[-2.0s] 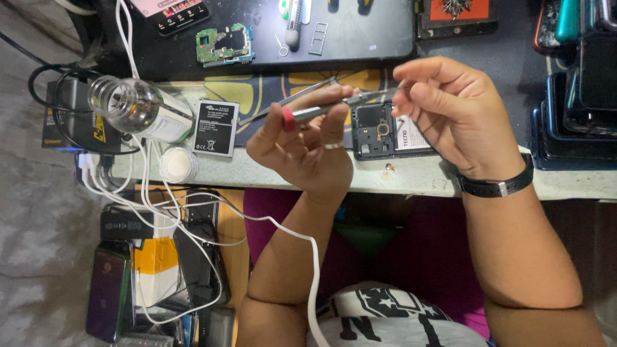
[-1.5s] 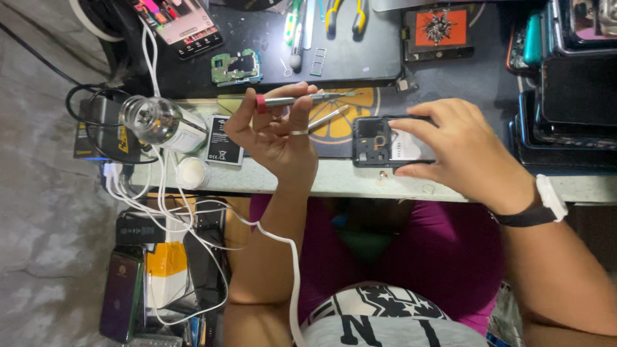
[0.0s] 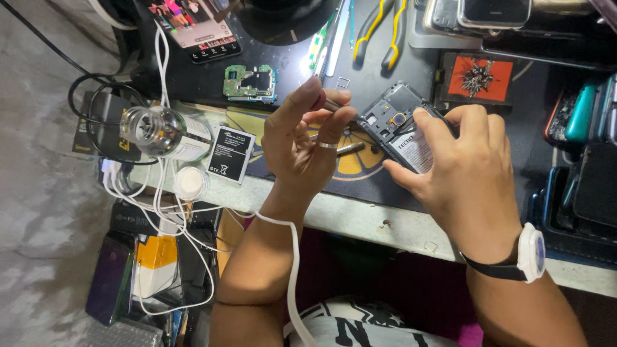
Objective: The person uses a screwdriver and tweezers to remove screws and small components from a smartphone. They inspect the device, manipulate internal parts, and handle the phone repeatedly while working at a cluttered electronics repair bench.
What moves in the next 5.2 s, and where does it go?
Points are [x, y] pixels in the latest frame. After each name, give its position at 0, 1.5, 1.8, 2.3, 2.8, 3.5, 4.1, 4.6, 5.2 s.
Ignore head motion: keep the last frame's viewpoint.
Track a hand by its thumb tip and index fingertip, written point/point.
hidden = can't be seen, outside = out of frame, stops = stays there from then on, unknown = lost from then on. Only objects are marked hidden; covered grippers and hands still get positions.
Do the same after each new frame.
silver screwdriver with red cap: [339, 109] hidden [370, 115] [375, 112] [369, 124] [378, 126] [372, 160] [395, 166] [375, 178]
Tecno smartphone with cracked screen: [416, 137] [417, 139] [417, 139] [416, 139] [415, 139] [414, 139] [453, 108] [468, 101] [438, 92]
left hand: [348, 115]/[317, 80] [393, 141]/[374, 106] [390, 136]/[389, 96] [382, 123]/[381, 91] [386, 135]/[377, 100] [389, 135]/[389, 98] [369, 164]/[378, 142] [383, 158]/[384, 146] [382, 171]/[386, 157]
right hand: [395, 167]/[420, 115] [393, 171]/[420, 118] [393, 170]/[419, 116] [391, 168]/[420, 116] [392, 168]/[417, 116] [393, 168]/[417, 116] [491, 103]/[457, 87] [540, 80]/[445, 78] [441, 110]/[475, 94]

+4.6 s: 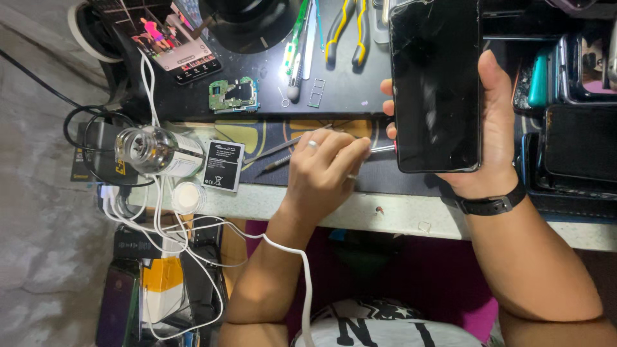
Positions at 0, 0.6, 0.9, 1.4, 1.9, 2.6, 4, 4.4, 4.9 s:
silver screwdriver with red cap: [376, 149] [356, 158] stops
Tecno smartphone with cracked screen: [437, 85] [408, 81] [403, 95] [404, 97] [531, 140] [600, 147] [396, 146] [395, 148] [395, 155]
blue phone back cover: hidden hidden hidden hidden hidden [454, 121] [386, 143] [385, 147] [382, 153]
left hand: [369, 151]/[368, 139] [370, 164]/[372, 150] [362, 157]/[365, 146] [352, 153]/[355, 144] [466, 170]/[482, 133] [368, 151]/[363, 142] [365, 78]/[368, 70] [370, 97]/[385, 63] [359, 144]/[392, 113]
right hand: [498, 57]/[414, 69] [415, 98]/[443, 79] [401, 112]/[460, 78] [381, 130]/[390, 102] [497, 185]/[527, 135] [611, 164]/[562, 140] [394, 143]/[376, 125] [407, 130]/[377, 123] [424, 130]/[375, 140]

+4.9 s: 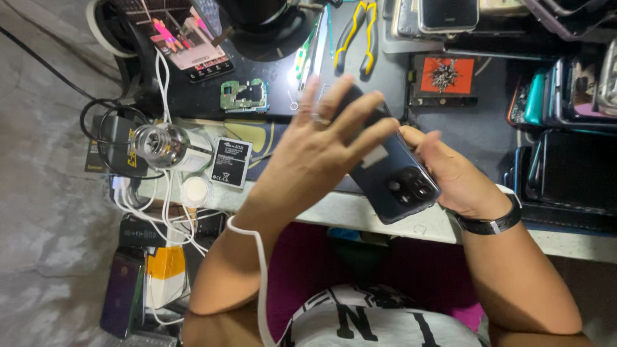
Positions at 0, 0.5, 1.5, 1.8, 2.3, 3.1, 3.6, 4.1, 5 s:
Tecno smartphone with cracked screen: [395, 159] [397, 129] [411, 139] [398, 166] [443, 124] [465, 141] [447, 130] [427, 128] [425, 144]
blue phone back cover: [384, 157] [328, 131] [411, 139] [398, 166] [443, 124] [468, 141] [458, 131] [441, 136] [411, 145]
SIM card tray: [325, 97] [325, 97] [325, 97] [325, 97] [325, 97] [325, 97] [355, 100] [368, 99] [393, 98]
left hand: [362, 147]/[395, 119] [362, 182]/[301, 113] [428, 172]/[374, 111] [399, 117]/[391, 124] [414, 158]/[400, 156] [342, 123]/[334, 104] [348, 121]/[344, 115] [376, 121]/[370, 117] [381, 113]/[379, 96]
right hand: [424, 137]/[377, 143] [422, 120]/[400, 98] [451, 114]/[423, 104] [445, 126]/[424, 123] [494, 111]/[459, 129] [498, 108]/[445, 135] [494, 130]/[413, 129] [450, 115]/[427, 97] [437, 110]/[414, 107]

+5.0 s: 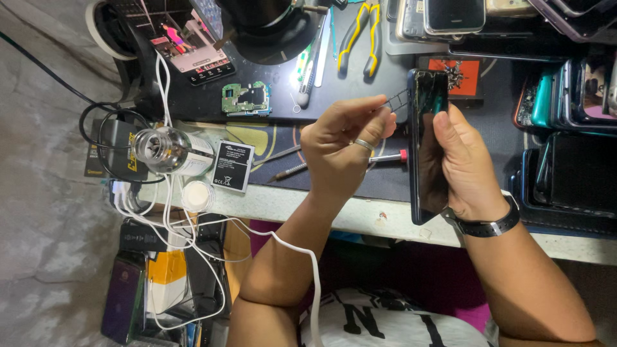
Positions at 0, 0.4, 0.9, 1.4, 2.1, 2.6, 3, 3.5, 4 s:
Tecno smartphone with cracked screen: [429, 147] [426, 143] [418, 155] [421, 159] [426, 157] [417, 167] [415, 159] [417, 161] [397, 137]
blue phone back cover: [415, 147] [400, 147] [400, 160] [415, 160] [425, 157] [407, 171] [411, 161] [414, 163] hidden
SIM card tray: [397, 100] [390, 112] hidden hidden hidden hidden hidden hidden hidden
left hand: [385, 115]/[382, 98] [380, 122]/[379, 109] [379, 119]/[383, 103] [382, 111]/[385, 98] [391, 111]/[396, 106] [396, 137]/[384, 146] [392, 128]/[389, 124] [387, 118]/[391, 122] [345, 93]/[349, 104]
right hand: [441, 113]/[417, 109] [435, 121]/[426, 100] [429, 128]/[407, 110] [432, 118]/[402, 124] [431, 117]/[405, 136] [427, 134]/[400, 121] [425, 119]/[398, 127] [426, 120]/[399, 129] [425, 182]/[422, 125]

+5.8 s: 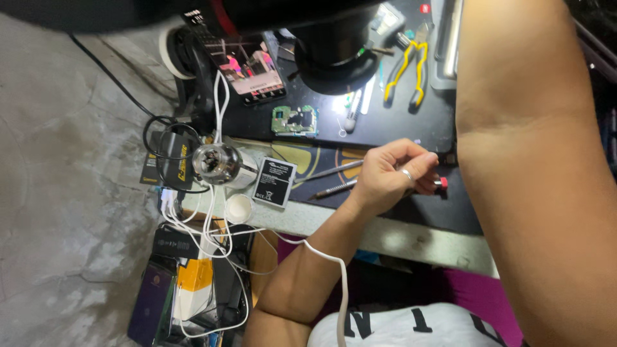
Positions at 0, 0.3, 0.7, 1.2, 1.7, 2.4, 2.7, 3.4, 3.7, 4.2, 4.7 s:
silver screwdriver with red cap: [432, 183] [432, 183] [432, 183] [432, 183] [425, 168] [347, 144] [360, 132] [348, 168] [350, 172] [356, 177] [349, 185]
black Xperia smartphone: hidden hidden hidden hidden [469, 218] [425, 198] [425, 197] [440, 182] [437, 179] [439, 172] [424, 187]
left hand: [428, 159]/[431, 164] [421, 153]/[423, 158] [413, 160]/[412, 160] [425, 161]/[419, 159] [399, 168]/[413, 159] [346, 140]/[323, 121] [358, 151]/[354, 133] [345, 173]/[338, 164] [348, 178]/[344, 164] [353, 179]/[347, 171] [389, 212]/[382, 170]

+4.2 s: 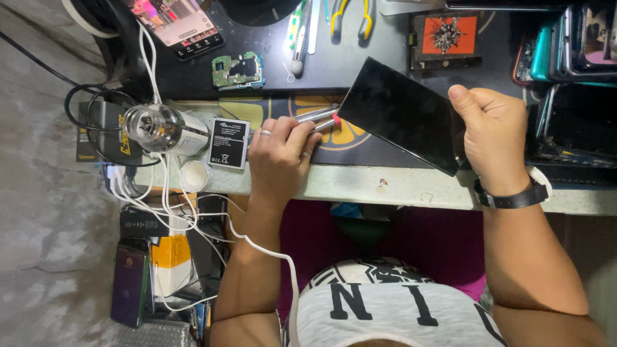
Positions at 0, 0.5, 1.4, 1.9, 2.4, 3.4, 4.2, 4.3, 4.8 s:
silver screwdriver with red cap: [316, 128] [305, 134] stops
black Xperia smartphone: [407, 116] [393, 133] [425, 106] [429, 110] [424, 113] [434, 97] [427, 100] [426, 102] [427, 83]
left hand: [319, 134]/[312, 125] [357, 161]/[343, 117] [413, 162]/[382, 121] [393, 156]/[392, 126] [404, 169]/[401, 131] [408, 171]/[398, 139] [412, 179]/[411, 148] [408, 167]/[404, 132] [393, 127]/[391, 91]
right hand: [454, 90]/[456, 120] [430, 106]/[433, 123] [432, 124]/[425, 66] [449, 93]/[437, 71] [429, 103]/[439, 55] [483, 67]/[419, 50] [449, 64]/[423, 54] [444, 68]/[422, 55] [399, 115]/[480, 35]

